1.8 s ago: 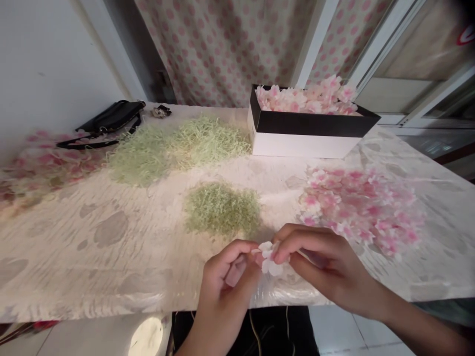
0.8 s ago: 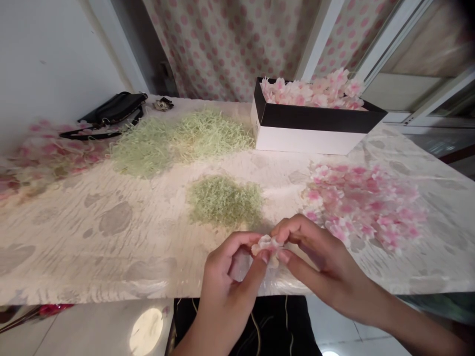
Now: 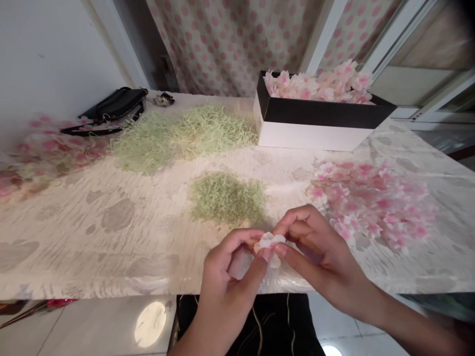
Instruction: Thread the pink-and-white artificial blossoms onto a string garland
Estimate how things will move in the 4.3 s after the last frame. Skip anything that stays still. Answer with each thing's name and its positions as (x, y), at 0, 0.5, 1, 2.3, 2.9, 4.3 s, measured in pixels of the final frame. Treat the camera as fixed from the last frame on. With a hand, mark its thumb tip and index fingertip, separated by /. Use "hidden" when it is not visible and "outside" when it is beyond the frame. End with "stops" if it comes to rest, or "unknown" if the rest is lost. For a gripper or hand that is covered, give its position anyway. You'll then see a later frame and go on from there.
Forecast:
pink-and-white blossom: (269, 243) (258, 243) (251, 242) (255, 244) (261, 244) (296, 271)
left hand: (269, 247)/(268, 240) (253, 245)/(250, 237) (248, 243)/(242, 236) (251, 247)/(249, 238) (255, 244)/(254, 237) (265, 267)/(280, 241)
right hand: (278, 244)/(283, 234) (316, 209)/(310, 209) (278, 220)/(278, 227) (290, 226)/(289, 220) (292, 236)/(295, 235) (299, 260)/(298, 270)

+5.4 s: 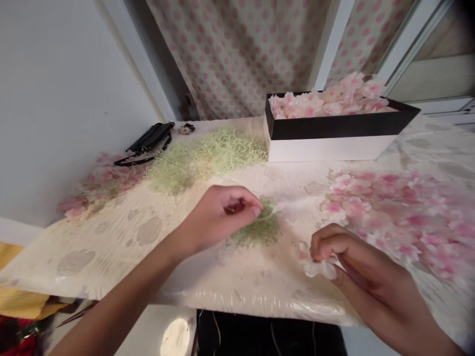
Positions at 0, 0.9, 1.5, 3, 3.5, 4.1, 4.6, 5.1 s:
pink-and-white blossom: (320, 268) (325, 348) (321, 355) hidden hidden hidden hidden hidden
pink-and-white blossom: (301, 251) (301, 251) (301, 251) hidden hidden (329, 283) (303, 275) (301, 277)
thin green plastic stem: (267, 214) (309, 318) (314, 321) hidden hidden hidden hidden hidden
left hand: (259, 210)/(264, 217) (305, 328)/(316, 349) (295, 332)/outside (295, 255)/(293, 256) (306, 268)/(299, 263) (321, 272)/(319, 294) (302, 282)/(279, 305) (298, 279)/(276, 307)
right hand: (325, 259)/(322, 266) (332, 333)/(321, 349) (320, 338)/(325, 342) (342, 257)/(336, 261) (356, 253)/(346, 258) (340, 288)/(343, 294) (311, 276)/(315, 260) (308, 274)/(312, 252)

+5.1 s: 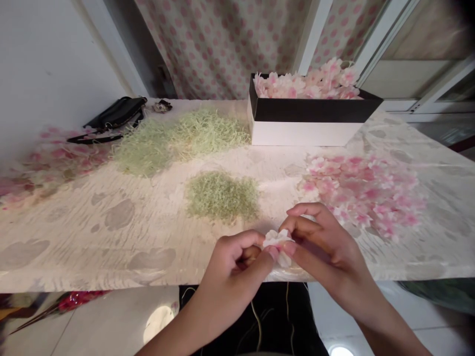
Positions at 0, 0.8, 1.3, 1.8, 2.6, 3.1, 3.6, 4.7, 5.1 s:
pink-and-white blossom: (278, 245) (274, 239) (261, 285) (262, 269) (263, 247) (268, 251) (277, 261) (299, 310) (297, 316)
left hand: (274, 246)/(254, 272) (273, 244)/(251, 271) (256, 278)/(225, 312) unknown
right hand: (283, 241)/(288, 220) (284, 240)/(280, 211) (269, 212)/(268, 219) (266, 213)/(274, 218) (276, 253)/(281, 256) (276, 264)/(280, 271) (286, 270)/(295, 276) (298, 293)/(295, 312) (291, 299)/(297, 318)

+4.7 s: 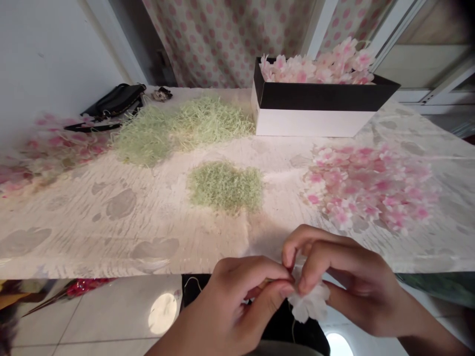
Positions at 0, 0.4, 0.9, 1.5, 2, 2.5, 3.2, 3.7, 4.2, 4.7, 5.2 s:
pink-and-white blossom: hidden hidden (287, 301) (227, 325) hidden hidden (259, 306) (255, 314) (256, 312) (252, 312) (257, 317)
pink-and-white blossom: (308, 300) (305, 306) (301, 250) (273, 329) hidden hidden hidden hidden hidden hidden hidden
pink-and-white blossom: hidden hidden hidden hidden (340, 211) (338, 213) (291, 237) (283, 241) (283, 243) (274, 245) (276, 255)
thin green plastic stem: hidden hidden (277, 243) (276, 282) hidden hidden (274, 272) (267, 287) (266, 286) (260, 286) (263, 300)
left hand: (279, 285)/(291, 293) (280, 296)/(294, 306) (267, 254)/(275, 258) (285, 276)/(278, 300) unknown
right hand: (305, 283)/(304, 302) (298, 289)/(306, 308) (297, 248)/(305, 251) (323, 203)/(313, 200) (344, 186)/(342, 194) (343, 216)/(340, 222) (296, 243)/(293, 244) (287, 239)/(278, 220) (286, 238)/(280, 219) (291, 211)/(284, 208) (267, 201)/(268, 209)

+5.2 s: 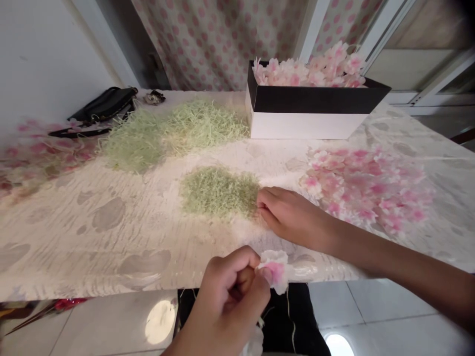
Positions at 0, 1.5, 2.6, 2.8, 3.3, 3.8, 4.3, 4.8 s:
pink-and-white blossom: (273, 270) (269, 258) (306, 309) (310, 317) hidden hidden hidden hidden
left hand: (270, 268)/(240, 296) (265, 261)/(259, 292) (276, 300)/(296, 310) (274, 308)/(301, 318) (246, 280)/(260, 232) (240, 261)/(250, 220) (253, 266)/(267, 224) (258, 266)/(274, 226)
right hand: (264, 208)/(264, 216) (277, 253)/(276, 265) (304, 287)/(305, 315) (308, 292)/(309, 318) (324, 143)/(334, 141) (326, 152)/(317, 150) (316, 153)/(312, 155) (314, 155)/(306, 152)

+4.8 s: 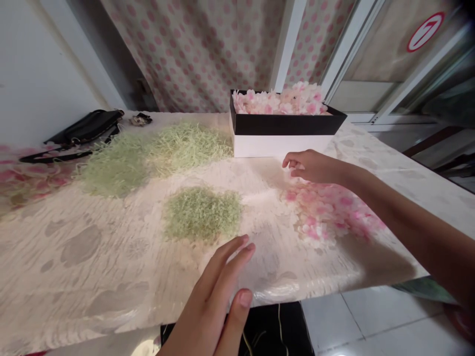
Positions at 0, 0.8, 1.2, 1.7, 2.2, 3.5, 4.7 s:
pink-and-white blossom: (292, 175) (240, 251) (243, 279) (248, 280) (250, 284) (245, 294) (247, 290)
left hand: (240, 292)/(253, 249) (238, 249)/(237, 234) (234, 269)/(253, 278) (238, 275)/(243, 258) (250, 282)/(248, 263) (240, 288)/(235, 278) (246, 284)/(239, 276)
right hand: (292, 173)/(286, 170) (264, 243)/(241, 222) (259, 272)/(262, 274) (253, 277)/(252, 272) (260, 276)/(250, 265) (244, 223)/(243, 222) (259, 215)/(251, 218)

